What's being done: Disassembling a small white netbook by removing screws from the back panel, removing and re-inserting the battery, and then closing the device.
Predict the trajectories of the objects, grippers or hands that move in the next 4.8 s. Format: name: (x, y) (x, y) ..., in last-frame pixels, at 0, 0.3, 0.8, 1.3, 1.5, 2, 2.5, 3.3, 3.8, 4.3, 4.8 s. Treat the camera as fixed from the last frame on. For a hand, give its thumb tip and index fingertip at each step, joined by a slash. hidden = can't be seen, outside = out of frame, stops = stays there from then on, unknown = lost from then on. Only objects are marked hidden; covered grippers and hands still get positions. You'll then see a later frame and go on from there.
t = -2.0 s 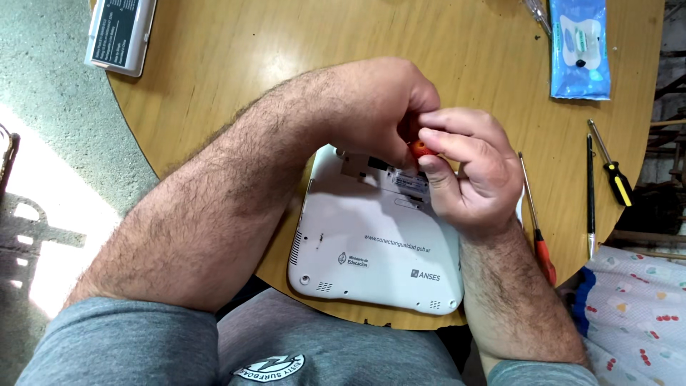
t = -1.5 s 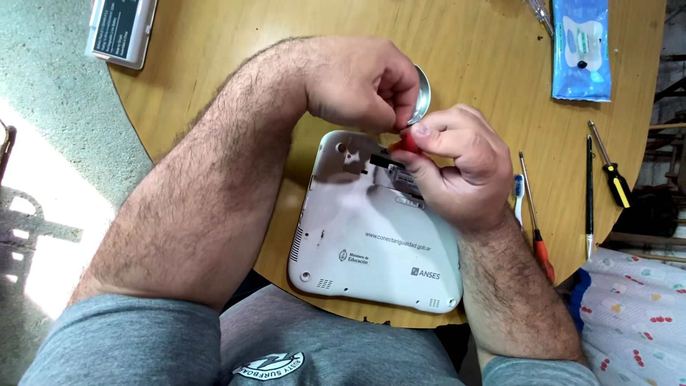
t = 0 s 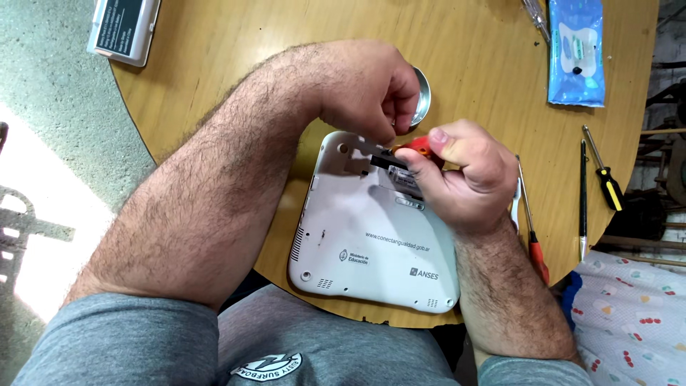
round metal tin: (420, 95) (420, 95) hidden hidden hidden (411, 99) (405, 48) stops
left hand: (381, 133)/(394, 133) (400, 182)/(406, 147) (395, 159)/(411, 141) (395, 165)/(416, 144) (395, 141)/(415, 142) (374, 129)/(390, 127) (384, 87)/(376, 83) (382, 154)/(395, 149) (393, 163)/(395, 152) (389, 152)/(393, 156) (390, 119)/(401, 123)
right hand: (403, 152)/(437, 150) (416, 152)/(447, 151) (410, 153)/(439, 146) (405, 151)/(443, 152) (403, 153)/(452, 154) (406, 155)/(442, 159) (421, 150)/(445, 160) (408, 157)/(429, 156) (404, 165)/(440, 160) (413, 152)/(423, 146) (406, 154)/(434, 151)

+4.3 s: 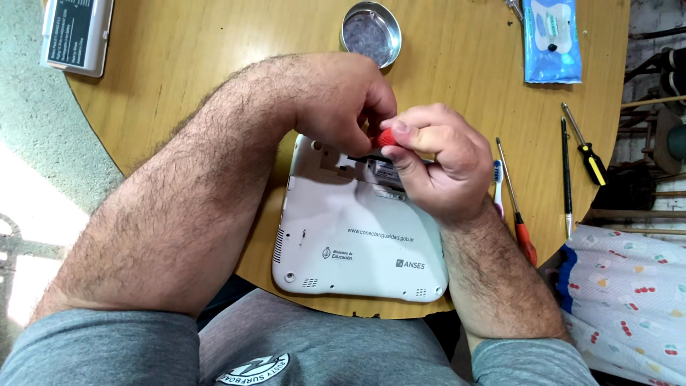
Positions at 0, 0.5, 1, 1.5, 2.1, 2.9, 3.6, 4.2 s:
left hand: (366, 145)/(370, 149) (365, 112)/(377, 115) (368, 113)/(371, 116) (376, 122)/(371, 117) (359, 141)/(377, 143) (361, 152)/(362, 143) (369, 153)/(361, 144) (364, 153)/(370, 152)
right hand: (387, 144)/(397, 137) (381, 146)/(409, 141) (372, 151)/(403, 143) (394, 146)/(408, 143) (381, 144)/(412, 145) (387, 145)/(396, 124) (382, 145)/(398, 138) (375, 147)/(390, 125)

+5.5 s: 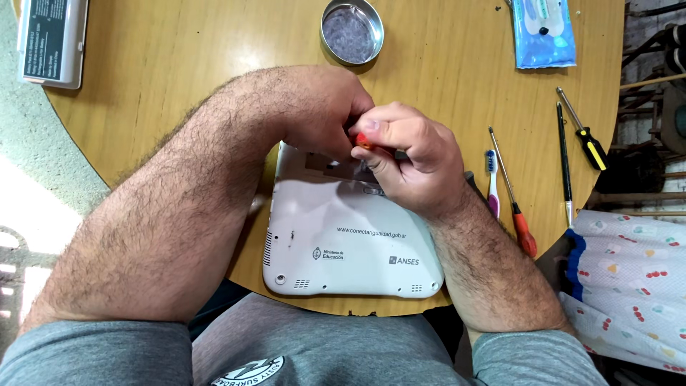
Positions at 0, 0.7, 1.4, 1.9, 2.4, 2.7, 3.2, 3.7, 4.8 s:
long white netbook battery: (53, 38) (53, 38) (53, 38) (53, 38) (53, 38) (53, 38) outside (249, 119) (455, 342)
red and orange precision screwdriver: (363, 140) (374, 137) (469, 109) (537, 101) (523, 129) (472, 127) (457, 134) stops
left hand: (354, 159)/(350, 151) (350, 152)/(346, 144) (348, 136)/(356, 142) (370, 93)/(381, 96) (359, 132)/(367, 107) (344, 156)/(350, 151) (92, 28)/(22, 9) (264, 185)/(280, 119) (374, 356)/(416, 284)
right hand: (353, 148)/(368, 135) (363, 147)/(386, 126) (485, 107)/(516, 86) (506, 108)/(513, 98) (517, 134)/(539, 138) (473, 137)/(481, 141) (470, 135)/(478, 143) (508, 258)/(514, 213) (459, 336)/(456, 283)

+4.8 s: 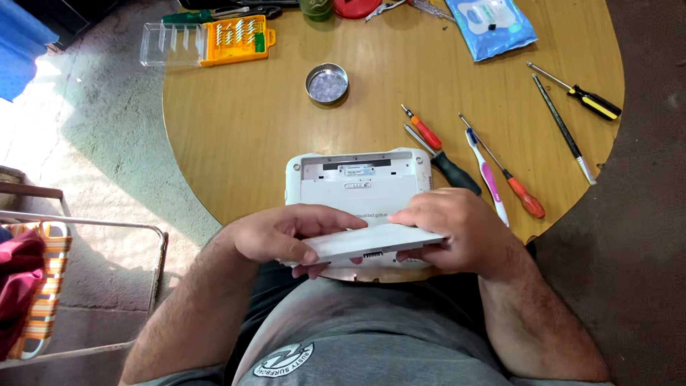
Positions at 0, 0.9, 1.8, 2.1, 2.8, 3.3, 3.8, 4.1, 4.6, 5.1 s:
long white netbook battery: (364, 246) (354, 166) (359, 165) (360, 163) (356, 164) (355, 165) (346, 167) (346, 167) (352, 165) (352, 167)
left hand: (309, 256)/(362, 226) (330, 184)/(331, 162) (328, 180)/(325, 174) (332, 175)/(323, 176) (332, 179)/(325, 179) (326, 177)/(323, 168) (297, 178)/(307, 156) (301, 181)/(309, 159) (308, 183)/(316, 167) (318, 186)/(320, 171)
right hand: (392, 256)/(389, 219) (397, 176)/(392, 165) (400, 171)/(400, 169) (398, 172)/(403, 172) (396, 172)/(398, 171) (392, 173)/(397, 170) (371, 180)/(372, 158) (376, 171)/(372, 158) (401, 176)/(401, 153) (403, 186)/(403, 159)

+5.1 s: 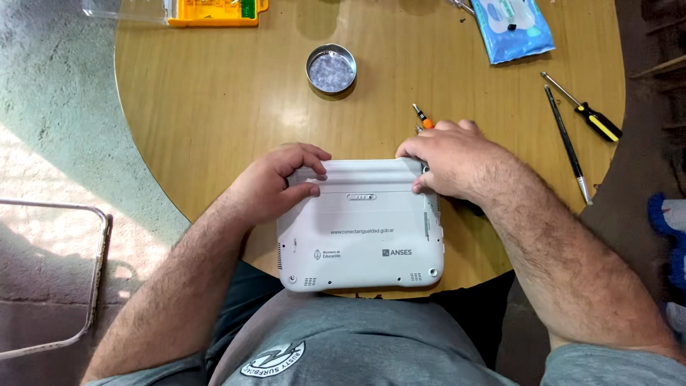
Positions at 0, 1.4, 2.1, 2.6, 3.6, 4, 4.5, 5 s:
small white netbook: (360, 225) (355, 224) (360, 228) (389, 251) (310, 263) (313, 249) (319, 241) (317, 239)
long white netbook battery: (361, 175) (346, 173) (358, 176) (366, 186) hidden hidden hidden hidden
dark green handled screwdriver: (423, 136) (423, 136) (423, 136) (423, 136) (454, 175) (463, 181) (545, 162) (549, 168)
long red handled screwdriver: (513, 188) (513, 188) (513, 188) (513, 188) (513, 188) (513, 188) (513, 188) (502, 176)
left hand: (318, 191)/(321, 174) (319, 180)/(319, 179) (320, 207)/(326, 182) (326, 214)/(315, 190) (253, 272)/(242, 214) (244, 245)/(226, 207) (249, 226)/(235, 193) (248, 223)/(241, 199)
right hand: (408, 194)/(408, 164) (350, 200)/(351, 161) (419, 296)/(438, 239) (488, 362)/(492, 282) (453, 198)/(464, 164) (469, 202)/(468, 166) (546, 182)/(546, 162) (501, 207)/(505, 185)

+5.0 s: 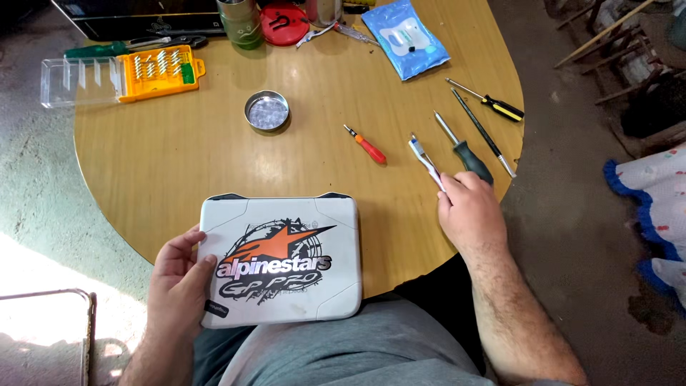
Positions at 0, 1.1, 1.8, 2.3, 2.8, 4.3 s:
small white netbook: (280, 258) (307, 243) (319, 231) (320, 232) (320, 226) (312, 201)
red and orange precision screwdriver: (367, 146) (470, 123) (476, 147) stops
long red handled screwdriver: (434, 169) (452, 179) stops
left hand: (212, 257)/(202, 237) (242, 247)/(232, 237) (285, 263)/(268, 224) (284, 304)/(260, 242) (285, 289)/(279, 256) (227, 156)/(197, 136)
right hand: (441, 196)/(438, 176) (468, 144)/(469, 136) (360, 286)/(362, 225) (392, 278)/(388, 227) (389, 271)/(389, 235) (374, 250)/(376, 220)

